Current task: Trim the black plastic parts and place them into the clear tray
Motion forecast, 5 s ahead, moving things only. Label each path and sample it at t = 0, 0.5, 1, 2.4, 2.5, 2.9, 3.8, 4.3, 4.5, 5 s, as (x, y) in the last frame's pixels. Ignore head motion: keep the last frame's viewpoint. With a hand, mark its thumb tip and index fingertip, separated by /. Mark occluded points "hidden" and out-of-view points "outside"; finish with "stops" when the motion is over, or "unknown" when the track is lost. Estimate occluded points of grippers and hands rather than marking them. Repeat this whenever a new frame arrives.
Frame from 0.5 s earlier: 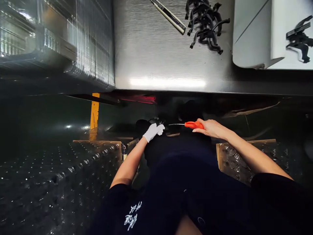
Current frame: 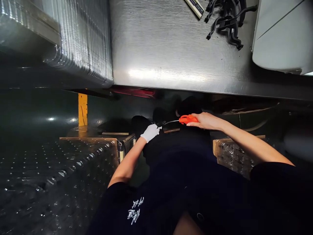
orange air blow gun: (187, 119) (190, 117) (185, 118) (192, 116) (191, 118) (198, 114) (201, 111) (204, 115) (205, 117) outside
bunch of black plastic parts: (158, 124) (157, 123) (156, 120) (159, 121) (158, 122) (160, 119) (161, 123) (163, 124) (168, 119) (191, 123)
left hand: (160, 128)/(158, 132) (161, 127)/(159, 133) (162, 122)/(162, 126) (162, 124)/(160, 128) (162, 125)/(159, 129) (164, 122)/(163, 128) (165, 124)/(164, 128) (166, 124)/(166, 126) (173, 120)/(168, 128) (197, 128)/(193, 125)
right hand: (187, 122)/(191, 120) (189, 123)/(190, 120) (184, 123)/(190, 120) (194, 124)/(198, 117) (192, 127)/(195, 119) (197, 124)/(201, 120) (200, 122)/(204, 117) (205, 125)/(207, 120) (205, 128)/(206, 120) (276, 106)/(267, 105)

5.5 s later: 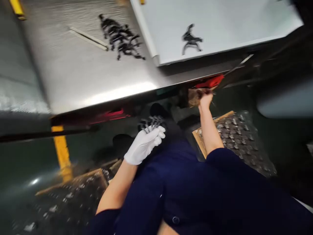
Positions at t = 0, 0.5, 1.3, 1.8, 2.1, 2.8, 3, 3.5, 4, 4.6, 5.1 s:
bunch of black plastic parts: (151, 123) (151, 144) (145, 158) (145, 154) (143, 145) (121, 157) (87, 193) outside outside outside outside
left hand: (159, 132)/(160, 132) (166, 152)/(169, 151) (147, 150)/(151, 147) (158, 157)/(162, 155) (153, 154)/(159, 152) (130, 160)/(143, 153) (97, 194)/(118, 179) outside outside outside outside
right hand: (192, 91)/(189, 88) (149, 143)/(134, 137) (143, 159)/(123, 138) (142, 154)/(127, 147) (140, 147)/(138, 147) unknown

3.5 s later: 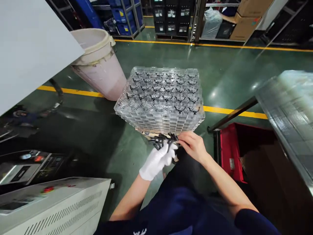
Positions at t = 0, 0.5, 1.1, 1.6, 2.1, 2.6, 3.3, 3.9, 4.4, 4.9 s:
bunch of black plastic parts: (162, 140) (134, 129) (137, 127) (132, 127) (128, 129) (123, 128) (120, 129) (113, 135) hidden hidden
curved black plastic part: (175, 138) (167, 103) (166, 111) (164, 110) (164, 110) hidden hidden hidden hidden hidden
curved black plastic part: hidden (144, 123) (148, 120) (152, 110) (149, 108) hidden hidden hidden hidden hidden
curved black plastic part: hidden hidden hidden hidden hidden (133, 116) (125, 109) hidden hidden hidden
curved black plastic part: hidden hidden hidden hidden hidden hidden hidden hidden (126, 127) outside
left hand: (170, 145)/(174, 150) (142, 128)/(147, 131) (146, 126)/(152, 129) (143, 123)/(149, 124) (139, 127)/(146, 127) (132, 124)/(142, 122) (129, 126)/(141, 125) (121, 128)/(131, 125) (143, 128)/(151, 132) (247, 172)/(245, 170)
right hand: (178, 140)/(175, 140) (169, 103)/(170, 105) (166, 110)/(166, 110) (150, 108)/(150, 111) (152, 105)/(148, 107) (137, 111)/(136, 114) (125, 127)/(129, 127) (125, 102)/(125, 103) (132, 127)/(133, 127) (310, 180)/(301, 181)

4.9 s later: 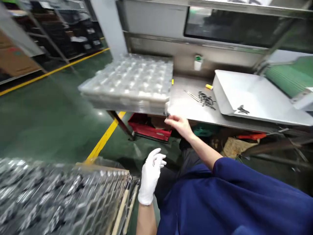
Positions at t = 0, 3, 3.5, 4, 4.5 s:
curved black plastic part: (168, 116) (174, 99) hidden hidden hidden
left hand: (159, 156)/(160, 151) (168, 140)/(168, 139) (140, 198)/(123, 205) (150, 198)/(137, 205) (150, 197)/(137, 202)

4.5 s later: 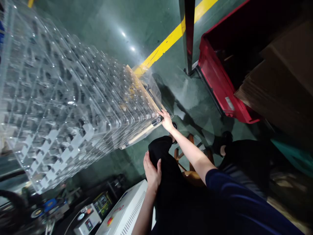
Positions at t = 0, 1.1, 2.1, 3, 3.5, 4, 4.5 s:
left hand: (159, 159)/(148, 151) (157, 160)/(147, 152) (157, 161)/(146, 153) (106, 161)/(76, 162) (107, 160)/(73, 162) (105, 161)/(70, 163) (101, 163)/(71, 162)
right hand: (164, 121)/(160, 109) (159, 122)/(151, 109) (152, 126)/(140, 115) (149, 131)/(134, 120) (145, 135)/(128, 122) (140, 139)/(121, 124) (130, 138)/(104, 124)

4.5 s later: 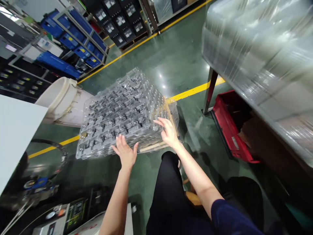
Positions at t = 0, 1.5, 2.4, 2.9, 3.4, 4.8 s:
brown cardboard sheet: hidden hidden hidden hidden (52, 122) (104, 105)
left hand: (139, 143)/(123, 135) (130, 140)/(121, 122) (73, 62)/(122, 79) unknown

